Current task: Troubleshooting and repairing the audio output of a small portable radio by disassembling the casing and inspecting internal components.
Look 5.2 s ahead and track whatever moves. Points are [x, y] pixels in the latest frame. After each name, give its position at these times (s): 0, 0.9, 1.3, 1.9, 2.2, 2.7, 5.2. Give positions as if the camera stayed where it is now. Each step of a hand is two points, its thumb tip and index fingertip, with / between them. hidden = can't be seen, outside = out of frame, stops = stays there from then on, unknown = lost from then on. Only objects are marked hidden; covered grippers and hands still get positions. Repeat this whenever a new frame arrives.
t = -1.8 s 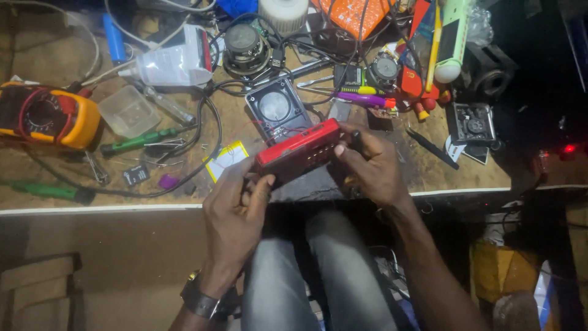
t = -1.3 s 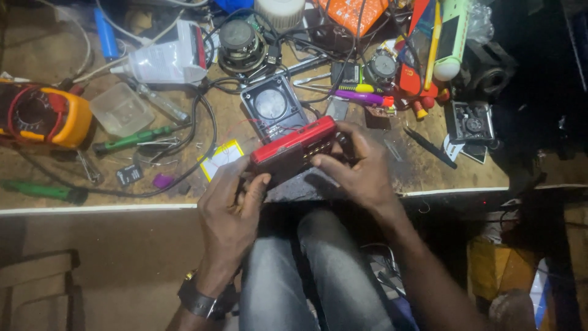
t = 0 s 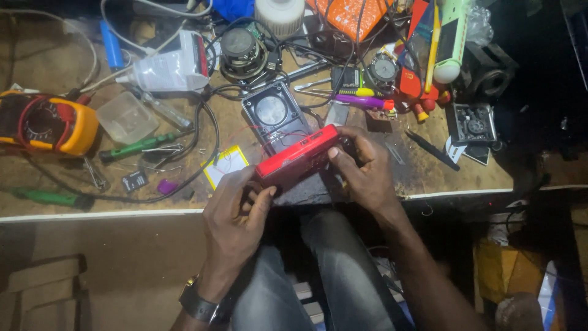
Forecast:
red radio body with circuit board and speaker: [298, 156] [303, 164] [303, 163] [297, 170] [297, 168] [300, 167] [302, 167]
small black screwdriver: [348, 145] [363, 146] [357, 144] [351, 132] [349, 133] [354, 133] [387, 154]
left hand: [272, 188]/[256, 169] [274, 193]/[264, 178] [274, 194]/[266, 180] [270, 197]/[261, 184] [271, 196]/[265, 181] [272, 194]/[266, 176] [220, 191]/[204, 179]
right hand: [328, 151]/[326, 130] [341, 149]/[338, 134] [341, 150]/[336, 137] [320, 141]/[331, 142] [327, 144]/[331, 135] [322, 147]/[333, 136] [433, 330]/[414, 312]

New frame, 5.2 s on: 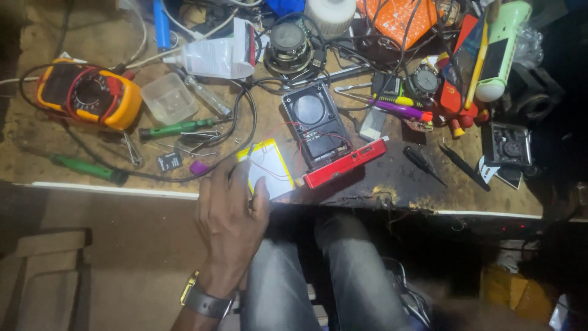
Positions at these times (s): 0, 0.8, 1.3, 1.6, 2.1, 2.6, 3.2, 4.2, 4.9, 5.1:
thin black soldering iron with wire: hidden hidden hidden hidden hidden hidden hidden [545, 204] [519, 278] [517, 245]
left hand: [262, 178]/[248, 164] [246, 172]/[243, 165] [341, 271]/[328, 233] [331, 268]/[335, 254] [379, 273]/[382, 265] [370, 258]/[374, 247] [513, 312]/[513, 302] unknown
right hand: outside/[463, 321] [413, 283]/[419, 276] [406, 289]/[410, 290] [491, 316]/[475, 313] outside unknown

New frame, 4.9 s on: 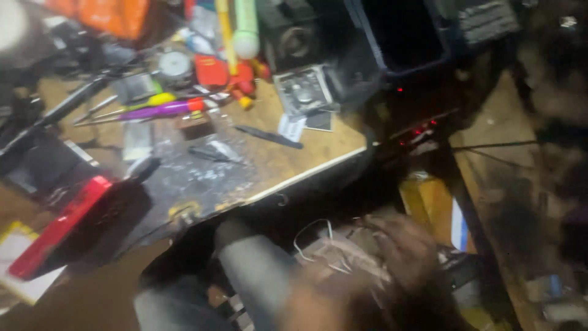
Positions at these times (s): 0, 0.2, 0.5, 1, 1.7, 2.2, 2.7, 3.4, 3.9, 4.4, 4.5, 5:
small black screwdriver: [211, 154] [211, 154] [211, 154] [238, 143] [213, 135] [197, 129] stops
thin black soldering iron with wire: [375, 230] [353, 203] [329, 184] [322, 184] [325, 181] [327, 182] [331, 180] [351, 177] [432, 196] [570, 198] [540, 195] [345, 178]
left hand: [292, 288]/[303, 257] [265, 231]/[263, 200] [268, 198]/[272, 156] [273, 179]/[266, 167] [213, 122]/[197, 114] [264, 181]/[255, 173] [226, 168]/[227, 176] [358, 187]/[362, 188] [370, 202]/[369, 188] [367, 225]/[367, 206] [368, 227]/[370, 205] [313, 241]/[314, 215]
right hand: [377, 234]/[368, 220] [355, 215]/[352, 199] [330, 188]/[325, 176] [317, 187]/[312, 178] [317, 186]/[316, 178] [321, 186]/[318, 178] [323, 182]/[318, 177] [354, 188]/[359, 184] [437, 193]/[429, 191] [561, 209]/[558, 205] [513, 215]/[507, 206] [348, 189]/[334, 175]

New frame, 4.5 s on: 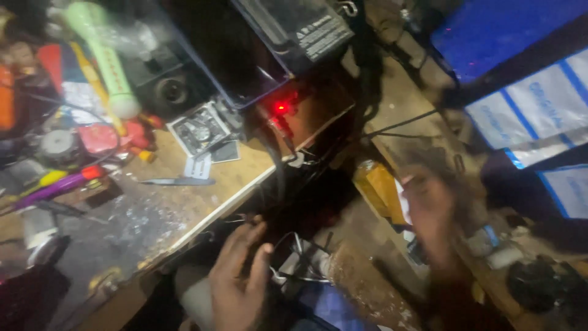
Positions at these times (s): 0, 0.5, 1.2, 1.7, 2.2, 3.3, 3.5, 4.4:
red radio body with circuit board and speaker: outside outside outside outside [21, 311] [134, 230] [152, 218] [171, 200]
black radio back cover: outside outside outside outside outside [81, 239] [96, 231] [115, 220]
thin black soldering iron with wire: [428, 157] [241, 205] [242, 192] [249, 195] [250, 194] [250, 196] [246, 203] [239, 208]
left hand: [267, 247]/[265, 225] [204, 284]/[202, 257] outside outside outside [136, 275]/[123, 270] [159, 260]/[143, 256] [187, 235]/[155, 233]
right hand: [412, 181]/[407, 175] [244, 215]/[234, 205] [237, 202]/[229, 196] [243, 204]/[235, 195] [244, 204]/[235, 195] [243, 202]/[236, 194] [240, 208]/[233, 200] [240, 216]/[239, 212]

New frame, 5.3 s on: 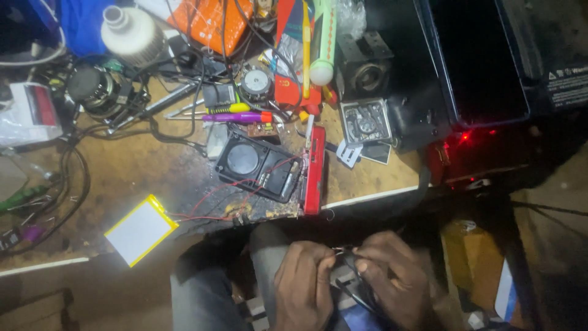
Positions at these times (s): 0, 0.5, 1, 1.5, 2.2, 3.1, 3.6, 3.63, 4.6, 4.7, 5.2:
red radio body with circuit board and speaker: [313, 171] [313, 171] [313, 171] [313, 171] [313, 171] [313, 171] [313, 171] [313, 171] [326, 174] stops
flat silver battery with yellow edges: [141, 231] [141, 231] [141, 231] [149, 226] [150, 210] [148, 204] stops
thin black soldering iron with wire: [360, 252] [370, 249] [382, 242] [377, 244] [377, 242] [371, 243] [368, 243] [367, 243] hidden hidden hidden
left hand: [327, 258]/[332, 257] [287, 243]/[292, 247] [120, 207]/[106, 234] [175, 239]/[139, 204] [163, 234]/[151, 205] [244, 201]/[253, 176] [246, 198]/[245, 184] [247, 199]/[245, 186] [249, 186]/[245, 187] [243, 190]/[242, 189] [227, 195]/[237, 190]
right hand: [360, 260]/[354, 256] [364, 256]/[365, 253] [370, 241]/[370, 236] [357, 246]/[362, 242] [357, 244]/[361, 236] [354, 244]/[358, 238] [352, 245]/[356, 239] [352, 245]/[356, 239] [341, 218]/[362, 179] [333, 212]/[357, 176] [333, 209]/[354, 176]

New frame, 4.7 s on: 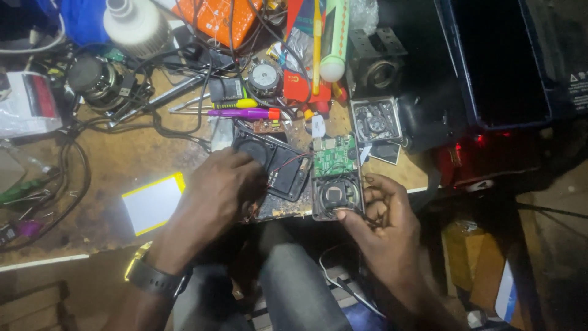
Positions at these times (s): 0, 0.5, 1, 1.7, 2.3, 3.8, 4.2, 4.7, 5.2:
red radio body with circuit board and speaker: [336, 177] [335, 177] [337, 176] [337, 176] [336, 177] [352, 179] stops
black radio back cover: [274, 165] [274, 165] [274, 165] [274, 165] [274, 165] [280, 176] [279, 177] stops
left hand: [250, 191]/[249, 190] [235, 197]/[245, 192] [253, 185]/[248, 184] [261, 185]/[255, 183] [254, 190]/[245, 188] [253, 216]/[269, 200] [263, 188]/[258, 191] [271, 207]/[271, 188] [271, 202]/[270, 208]
right hand: [342, 216]/[367, 179] [342, 212]/[364, 179] [346, 214]/[365, 181] [349, 217]/[368, 198] [352, 218]/[365, 209] [300, 237]/[293, 199] stops

